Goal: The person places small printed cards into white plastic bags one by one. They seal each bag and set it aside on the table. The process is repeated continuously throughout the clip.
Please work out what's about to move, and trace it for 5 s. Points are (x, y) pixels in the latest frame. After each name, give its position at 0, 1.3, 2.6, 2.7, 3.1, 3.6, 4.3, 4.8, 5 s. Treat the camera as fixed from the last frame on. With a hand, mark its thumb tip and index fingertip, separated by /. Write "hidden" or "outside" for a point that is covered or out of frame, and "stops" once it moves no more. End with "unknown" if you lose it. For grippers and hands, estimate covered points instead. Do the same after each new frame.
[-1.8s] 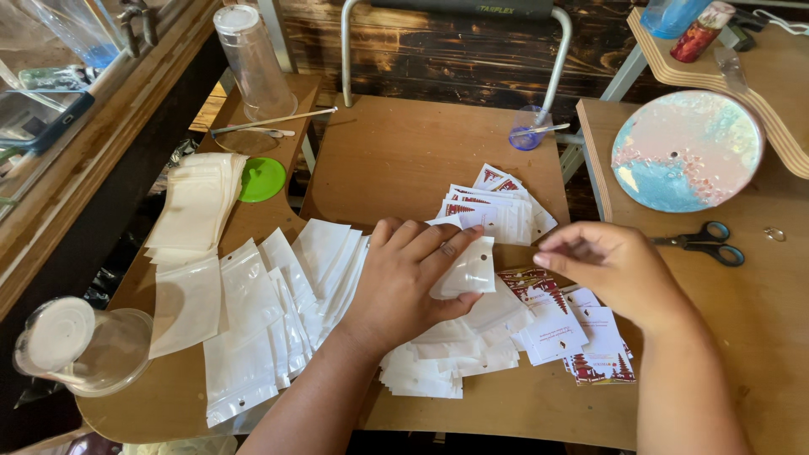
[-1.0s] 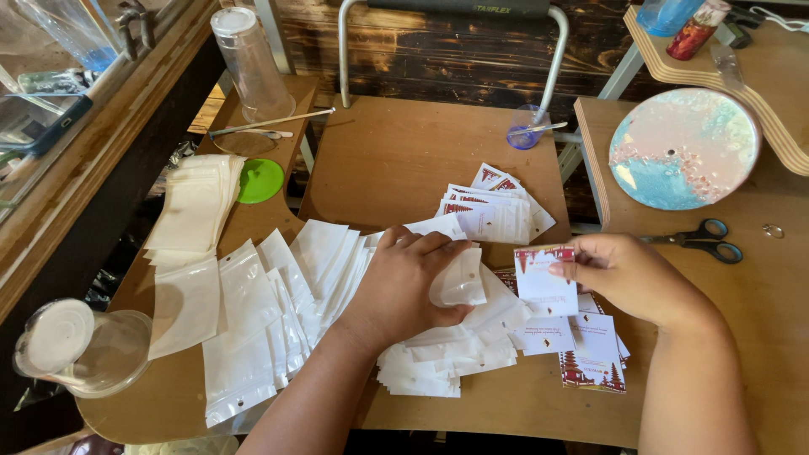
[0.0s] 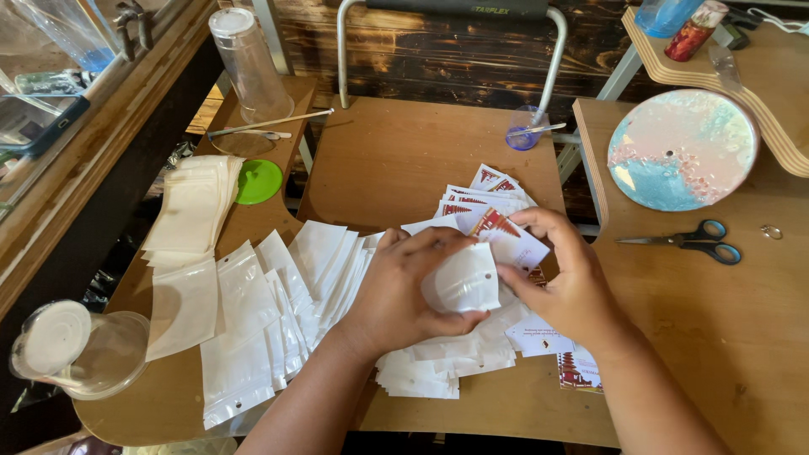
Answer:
white plastic zip bag: (458, 279) (444, 264) (440, 264) (441, 263) (446, 270) (447, 276) (462, 286) (467, 289) (469, 292)
white card with red temple print: (509, 243) (493, 261) (488, 256) (489, 254) (496, 261) (496, 270) (479, 286) (469, 289) (467, 292)
left hand: (481, 322)/(476, 242) (462, 288)/(465, 227) (462, 288)/(459, 222) (462, 289)/(458, 216) (463, 295)/(463, 223) (465, 298)/(473, 237) (482, 319)/(487, 249) (485, 323)/(490, 256) (487, 324)/(492, 259)
right hand: (502, 268)/(517, 213) (505, 279)/(494, 241) (526, 257)/(534, 209) (530, 252)/(528, 226) (536, 255)/(530, 240) (533, 257)/(523, 245) (489, 280)/(491, 240) (485, 284)/(478, 248) (482, 287)/(482, 254)

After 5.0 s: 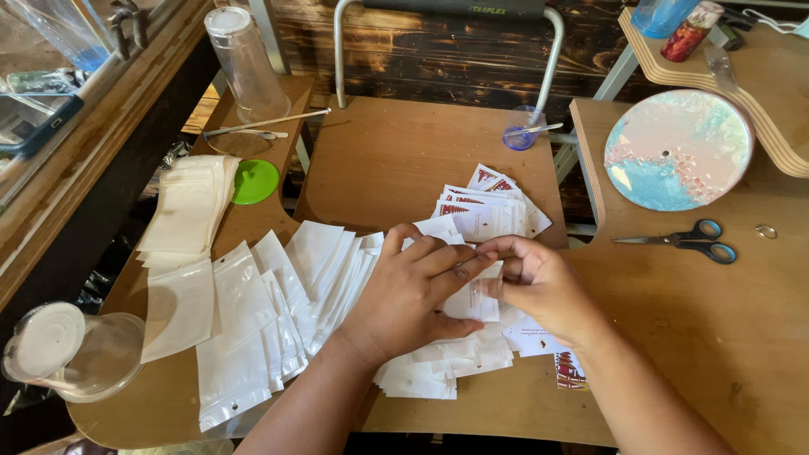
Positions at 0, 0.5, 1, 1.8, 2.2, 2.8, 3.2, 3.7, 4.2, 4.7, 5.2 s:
white plastic zip bag: (465, 292) (466, 293) (465, 296) (457, 277) (479, 232) (493, 218) stops
white card with red temple print: (464, 292) (461, 293) (458, 296) (465, 254) (469, 233) (491, 215) (488, 210) stops
white plastic zip bag: hidden hidden hidden hidden (475, 297) (475, 297) (475, 297) (468, 287) (458, 238) (454, 220) (478, 228)
left hand: (484, 324)/(489, 259) (482, 323)/(488, 259) (481, 325)/(492, 262) (472, 275)/(472, 256) (452, 254)/(436, 212) (426, 240)/(428, 209) (429, 242)/(434, 220) (480, 305)/(474, 289) (444, 267)/(450, 260) (484, 298)/(472, 259) (470, 277)/(472, 271)
right hand: (478, 287)/(478, 253) (479, 285)/(487, 258) (486, 293)/(500, 264) (474, 288)/(474, 276) (517, 245)/(541, 214) (523, 239)/(523, 219) (503, 346)/(489, 293) (497, 288)/(494, 279) (496, 261)/(483, 273) (496, 266)/(499, 266) (480, 271)/(489, 264)

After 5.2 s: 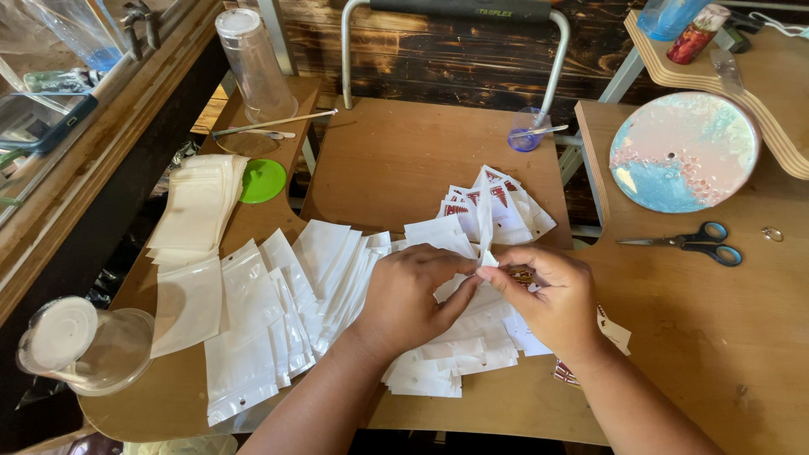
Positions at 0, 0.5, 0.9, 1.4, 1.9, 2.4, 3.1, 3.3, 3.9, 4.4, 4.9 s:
white plastic zip bag: (485, 227) (458, 235) (472, 272) (468, 277) (470, 280) (461, 265) (461, 271) (464, 276) (471, 294) (459, 268) (451, 259)
white card with red temple print: (527, 332) (527, 332) (527, 332) (527, 332) (527, 332) (543, 319) (552, 308) (559, 266) (522, 267) (505, 240) (513, 233)
left hand: (477, 276)/(479, 270) (487, 290)/(474, 259) (478, 303)/(490, 235) (476, 305)/(487, 242) (482, 292)/(491, 251) (478, 287)/(475, 232) (487, 296)/(479, 236) (494, 305)/(483, 241) (494, 334)/(497, 261) (488, 303)/(477, 233) (484, 294)/(463, 224)
right hand: (486, 270)/(495, 264) (497, 266)/(507, 261) (490, 269)/(516, 256) (492, 283)/(473, 279) (470, 292)/(468, 274) (538, 311)/(554, 274) (557, 271)/(552, 267) (574, 228)/(560, 222) (518, 243)/(516, 242) (492, 264)/(507, 237) (492, 260)/(500, 226)

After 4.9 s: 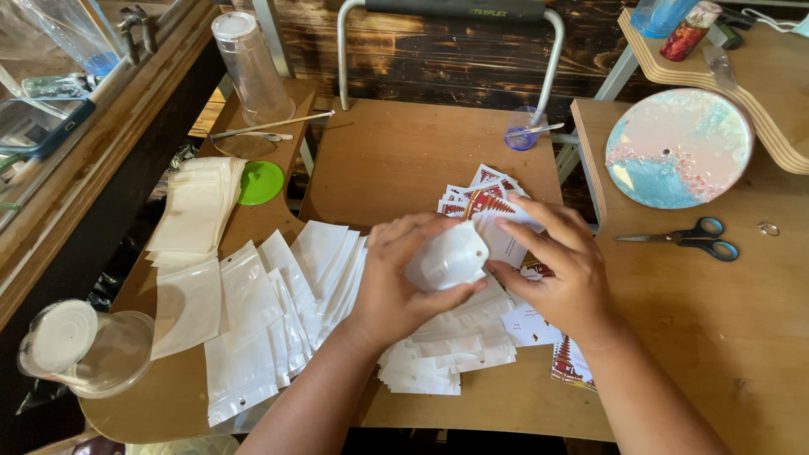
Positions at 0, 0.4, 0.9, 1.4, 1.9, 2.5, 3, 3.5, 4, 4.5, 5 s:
white plastic zip bag: (446, 257) (435, 244) (441, 252) (442, 258) (445, 263) (440, 255) (458, 269) (464, 276) (467, 280) (469, 284) (472, 290)
white card with red temple print: (501, 227) (498, 222) (490, 248) (487, 255) (483, 259) (477, 248) (476, 268) (467, 276) (465, 280) (466, 284) (464, 290)
left hand: (480, 291)/(459, 222) (467, 272)/(439, 205) (468, 279)/(450, 213) (464, 277)/(458, 220) (466, 283)/(464, 232) (465, 282)/(455, 214) (477, 298)/(477, 232) (483, 310)/(483, 243) (486, 316)/(485, 247) (490, 317)/(488, 249) (493, 320)/(489, 256)
right hand: (489, 258)/(495, 224) (505, 250)/(523, 199) (498, 265)/(495, 231) (497, 270)/(492, 237) (494, 276)/(484, 245) (523, 247)/(518, 233) (505, 260)/(493, 232) (489, 272)/(488, 244) (484, 279)/(482, 254) (484, 281)/(486, 256) (477, 283)/(485, 259)

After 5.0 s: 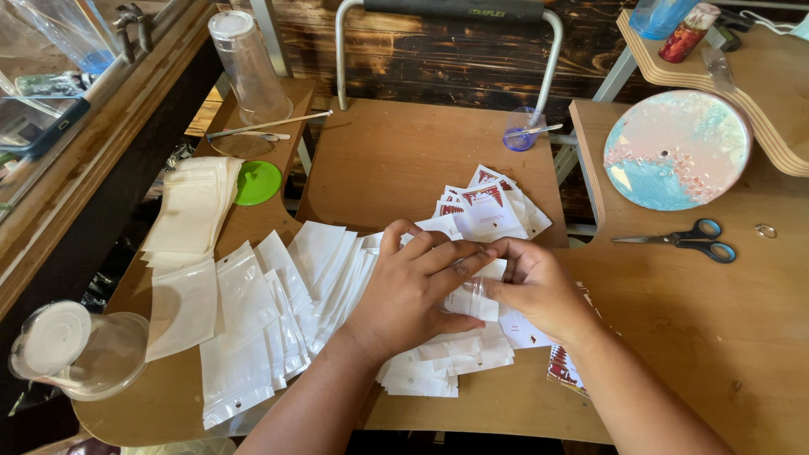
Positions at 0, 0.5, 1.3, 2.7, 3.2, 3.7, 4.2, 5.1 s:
white plastic zip bag: (469, 291) (469, 293) (462, 269) (506, 219) (488, 224) stops
white card with red temple print: (461, 291) (460, 293) (453, 269) (498, 221) (480, 224) stops
white plastic zip bag: hidden hidden hidden (463, 283) (447, 236) (479, 258) (481, 258) (469, 280)
left hand: (490, 321)/(487, 256) (488, 325)/(488, 262) (477, 313)/(476, 234) (465, 323)/(457, 288) (446, 249)/(439, 225) (481, 293)/(468, 246) (478, 297)/(456, 295) (471, 314)/(489, 239)
right hand: (475, 284)/(482, 259) (472, 290)/(486, 267) (498, 251)/(487, 247) (519, 232)/(534, 200) (521, 224)/(516, 226) (488, 261)/(490, 264) (469, 281)/(482, 280) (483, 284)/(488, 266)

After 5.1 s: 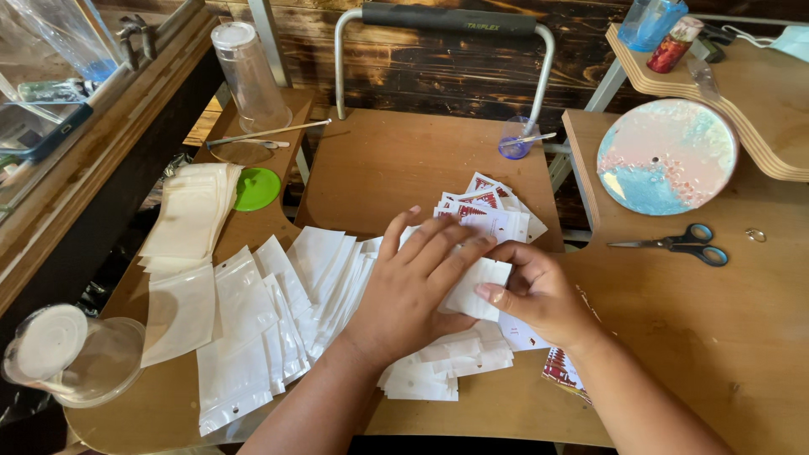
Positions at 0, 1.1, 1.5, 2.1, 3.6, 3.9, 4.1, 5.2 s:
white plastic zip bag: (469, 283) (470, 288) (467, 281) (477, 274) (456, 260) (460, 271) stops
white card with red temple print: (562, 370) (562, 370) (562, 370) (562, 370) (608, 334) (544, 230) (505, 234) (491, 238)
left hand: (471, 317)/(490, 240) (473, 310)/(488, 251) (469, 310)/(483, 246) (481, 305)/(496, 236) (477, 293)/(462, 221) (482, 312)/(475, 232) (476, 311)/(471, 235) (478, 312)/(474, 239)
right hand: (483, 288)/(488, 270) (479, 295)/(462, 282) (478, 294)/(463, 275) (481, 281)/(469, 269) (612, 320)/(608, 312) (564, 240)/(563, 210) (516, 244)/(518, 209) (488, 282)/(506, 243)

